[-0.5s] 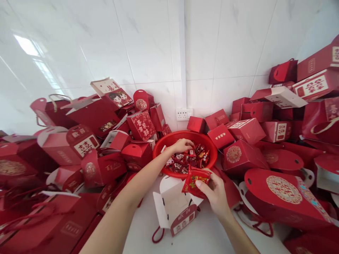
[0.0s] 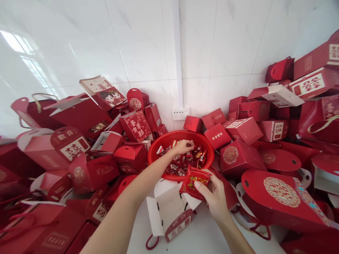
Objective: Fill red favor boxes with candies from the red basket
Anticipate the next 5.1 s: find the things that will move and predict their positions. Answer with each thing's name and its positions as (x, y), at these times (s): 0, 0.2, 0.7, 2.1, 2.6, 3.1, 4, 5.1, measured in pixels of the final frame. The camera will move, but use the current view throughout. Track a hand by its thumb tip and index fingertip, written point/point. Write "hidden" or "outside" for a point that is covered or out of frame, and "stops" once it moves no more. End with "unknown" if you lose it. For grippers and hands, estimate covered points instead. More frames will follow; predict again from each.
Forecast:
red favor box with white lining and cord handle: (172, 210) (172, 210) (172, 210) (172, 210) (172, 210) (172, 214) (171, 221) (167, 221)
red snack packet with gold print: (195, 183) (196, 182) (204, 177) (209, 175) (205, 178) (204, 179) (172, 200) (167, 220)
handful of red and white wrapped candies: (190, 145) (186, 139) (184, 144) (182, 144) hidden hidden hidden hidden
left hand: (192, 148)/(193, 147) (188, 143)/(188, 140) (178, 152)/(178, 147) (187, 141)/(185, 144) unknown
right hand: (195, 181)/(193, 173) (195, 180)/(194, 173) (204, 175)/(203, 169) (208, 172)/(207, 169) (205, 175)/(205, 170) (204, 176)/(206, 172) (178, 195)/(177, 184) (182, 216)/(178, 193)

